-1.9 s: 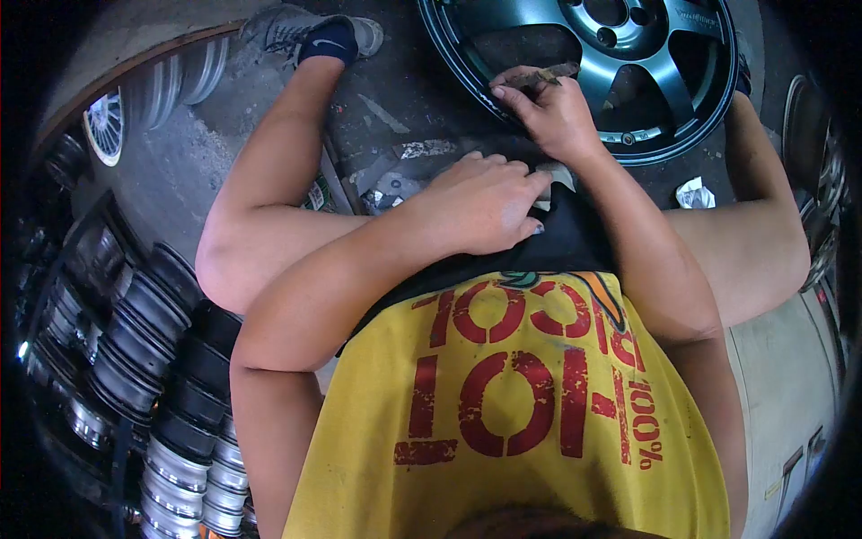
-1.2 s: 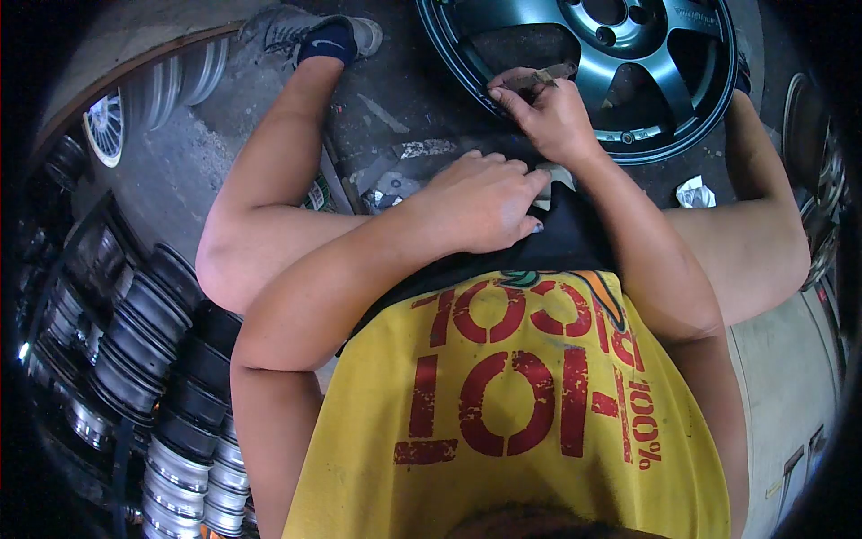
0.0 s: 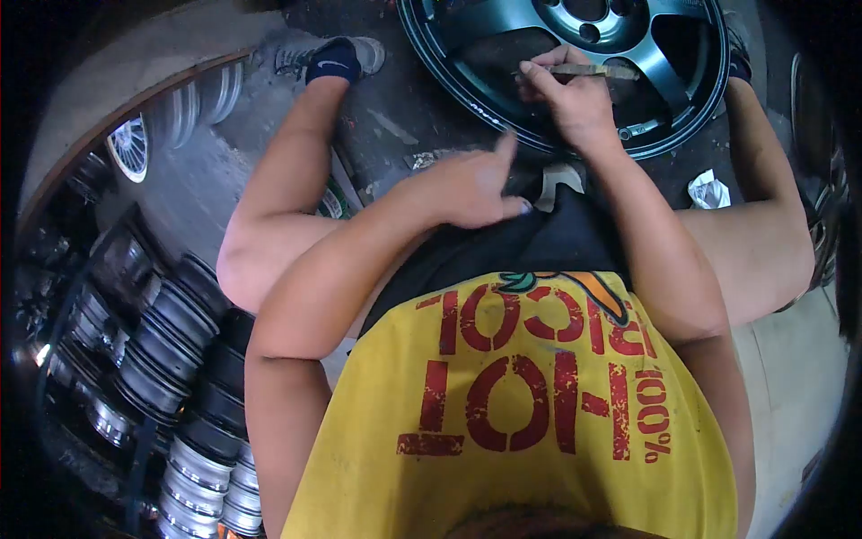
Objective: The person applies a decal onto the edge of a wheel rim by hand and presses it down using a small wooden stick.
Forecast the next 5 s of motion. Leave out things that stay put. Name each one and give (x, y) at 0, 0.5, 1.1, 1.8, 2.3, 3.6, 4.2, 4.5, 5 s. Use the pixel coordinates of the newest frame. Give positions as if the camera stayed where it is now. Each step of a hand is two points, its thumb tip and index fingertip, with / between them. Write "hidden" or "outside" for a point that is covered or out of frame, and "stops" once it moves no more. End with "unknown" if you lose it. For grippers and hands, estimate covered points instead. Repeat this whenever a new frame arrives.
small flat stick-like tool with pointed tip: (582, 70) (595, 81) (535, 106) (517, 108) (511, 132) (518, 144) (518, 147) (512, 146) (510, 146)
left hand: (513, 191)/(486, 124) (533, 228)/(539, 174) (508, 222)/(506, 169) (499, 211)/(487, 145) (487, 194)/(467, 125) (487, 191)/(470, 117) stops
right hand: (524, 64)/(527, 63) (536, 63)/(537, 63) (503, 95)/(499, 84) (500, 92)/(499, 87) (494, 122)/(496, 117) (490, 118)/(491, 121) (488, 119)/(492, 122) (488, 117)/(488, 119) (486, 116)/(485, 119)

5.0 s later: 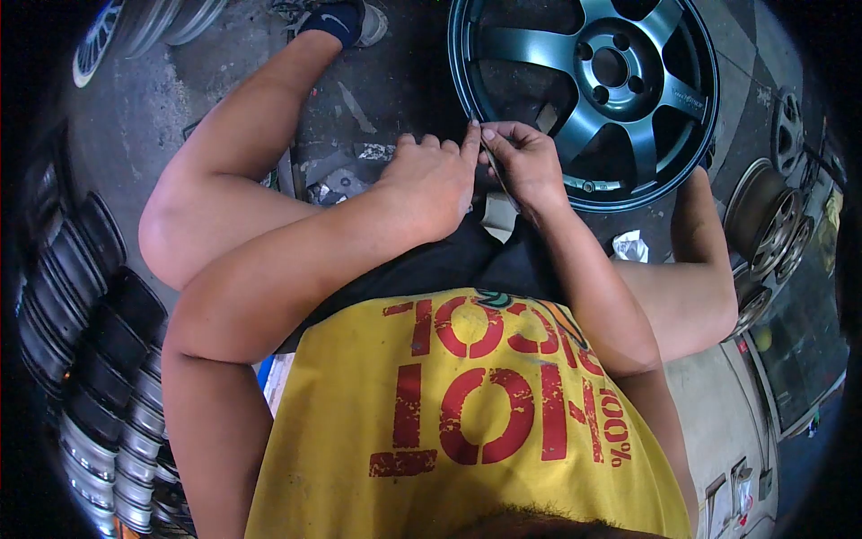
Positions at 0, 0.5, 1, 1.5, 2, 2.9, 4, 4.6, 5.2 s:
small flat stick-like tool with pointed tip: (494, 167) (501, 170) (510, 168) (489, 178) (485, 177) (494, 178) (536, 123) (587, 122) (602, 132)
left hand: (459, 203)/(467, 126) (460, 203)/(467, 126) (480, 258)/(481, 194) (459, 208)/(469, 131) (456, 206)/(467, 131) (454, 200)/(473, 127) (462, 205)/(475, 129) (479, 189)/(472, 114) (459, 154)/(456, 108)
right hand: (484, 131)/(478, 133) (487, 140)/(486, 133) (507, 131)/(500, 125) (484, 145)/(485, 142) (479, 147)/(483, 144) (484, 141)/(493, 139) (516, 134)/(512, 116) (560, 101)/(541, 95) (566, 100)/(558, 93)

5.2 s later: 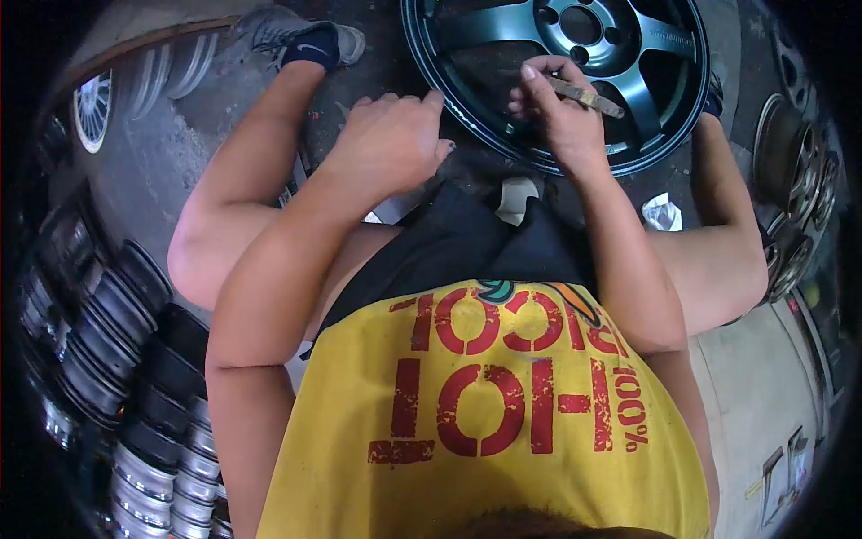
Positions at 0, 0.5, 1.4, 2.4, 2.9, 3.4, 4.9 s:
small flat stick-like tool with pointed tip: (576, 93) (500, 114) (498, 133) hidden hidden (502, 168) (497, 159)
left hand: (440, 148)/(430, 104) (488, 205)/(473, 170) (465, 199)/(461, 117) (465, 193)/(464, 116) (465, 192)/(462, 116) (462, 191)/(459, 115) (457, 187)/(459, 113)
right hand: (528, 69)/(523, 65) (505, 101)/(481, 63) (490, 134)/(482, 119) (489, 130)/(480, 117) (484, 132)/(476, 119) (479, 130)/(470, 119) (482, 131)/(482, 130)

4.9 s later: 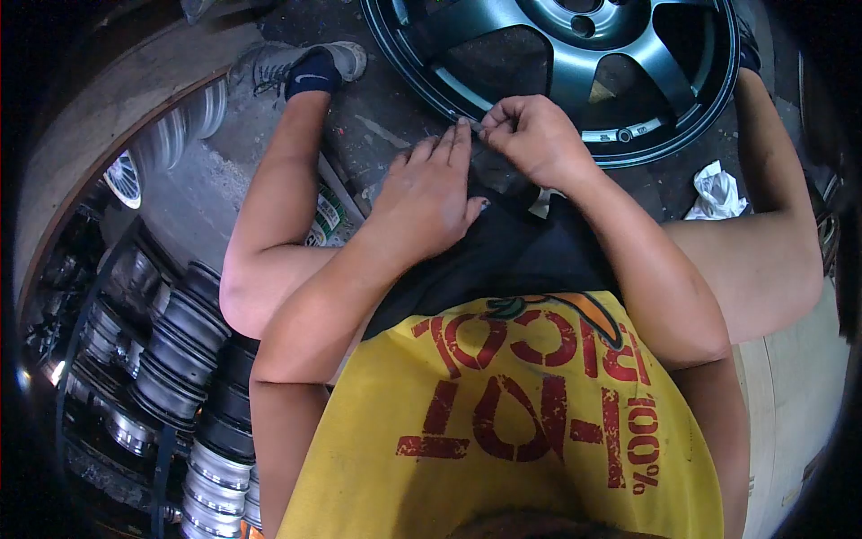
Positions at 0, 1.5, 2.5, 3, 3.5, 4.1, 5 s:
small flat stick-like tool with pointed tip: (512, 162) (502, 116) (493, 118) (511, 175) stops
left hand: (475, 199)/(460, 121) (456, 183)/(427, 105) (490, 205)/(475, 130) (471, 204)/(445, 126) (473, 208)/(459, 126) stops
right hand: (489, 136)/(492, 132) (496, 116)/(498, 116) (492, 123)/(490, 108) (486, 141)/(483, 122) (484, 144)/(479, 123) (481, 142)/(478, 125) (478, 137)/(476, 123)

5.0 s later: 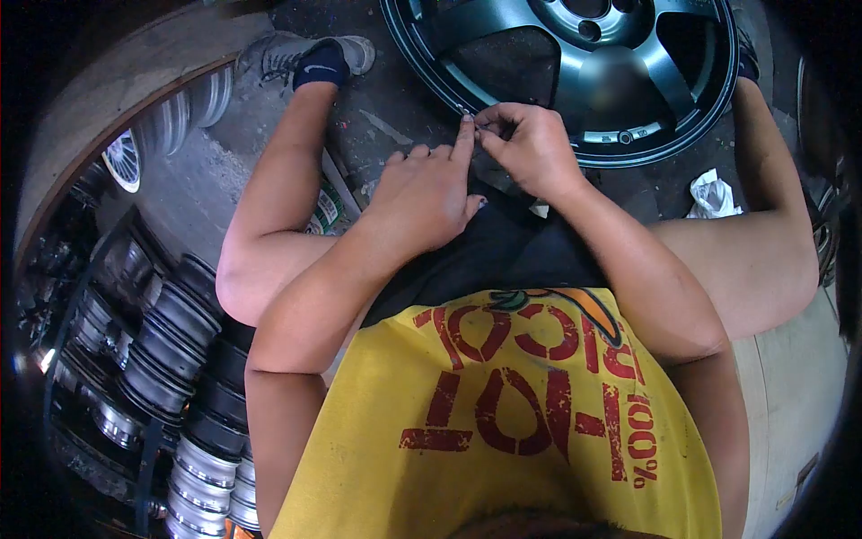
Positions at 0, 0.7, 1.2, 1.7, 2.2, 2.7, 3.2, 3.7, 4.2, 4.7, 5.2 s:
small flat stick-like tool with pointed tip: (512, 170) (513, 169) (512, 171) (511, 172) (501, 142) (490, 112) (507, 174) (508, 171) (511, 171) (513, 171) (523, 110)
left hand: (473, 200)/(462, 121) (471, 201)/(464, 118) (472, 198)/(462, 117) (473, 206)/(461, 122) (470, 199)/(453, 118) (483, 203)/(471, 128) (469, 201)/(458, 122) (467, 198)/(461, 119) (469, 197)/(461, 121) (469, 196)/(460, 119) (464, 173)/(440, 102)
right hand: (484, 132)/(481, 119) (486, 130)/(483, 118) (486, 128)/(482, 115) (488, 131)/(486, 117) (487, 125)/(483, 113) (484, 110)/(482, 102) (480, 136)/(483, 134) (478, 136)/(484, 133) (481, 134)/(488, 131) (480, 131)/(487, 130) (506, 83)/(477, 63)

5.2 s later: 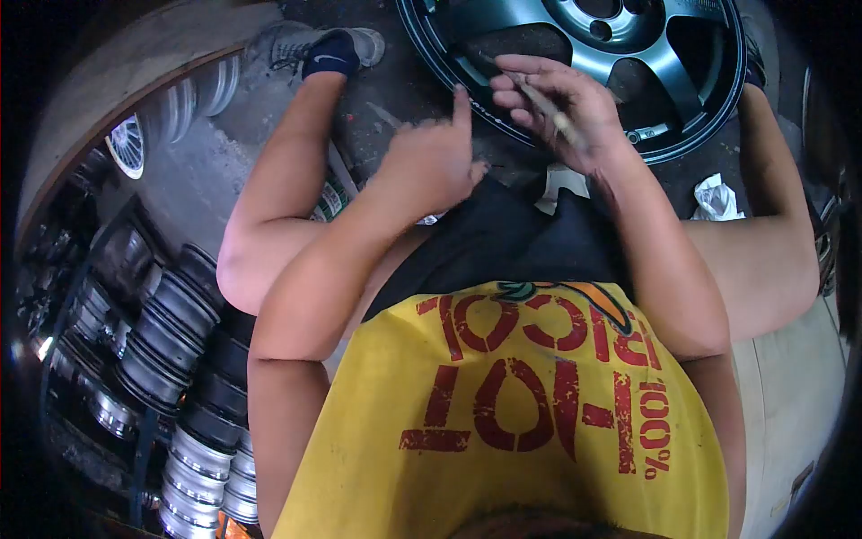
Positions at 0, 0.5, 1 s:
left hand: (479, 164)/(458, 94) (503, 183)/(484, 100) (498, 191)/(484, 107)
right hand: (527, 77)/(498, 57) (502, 96)/(500, 97) (500, 103)/(501, 94)

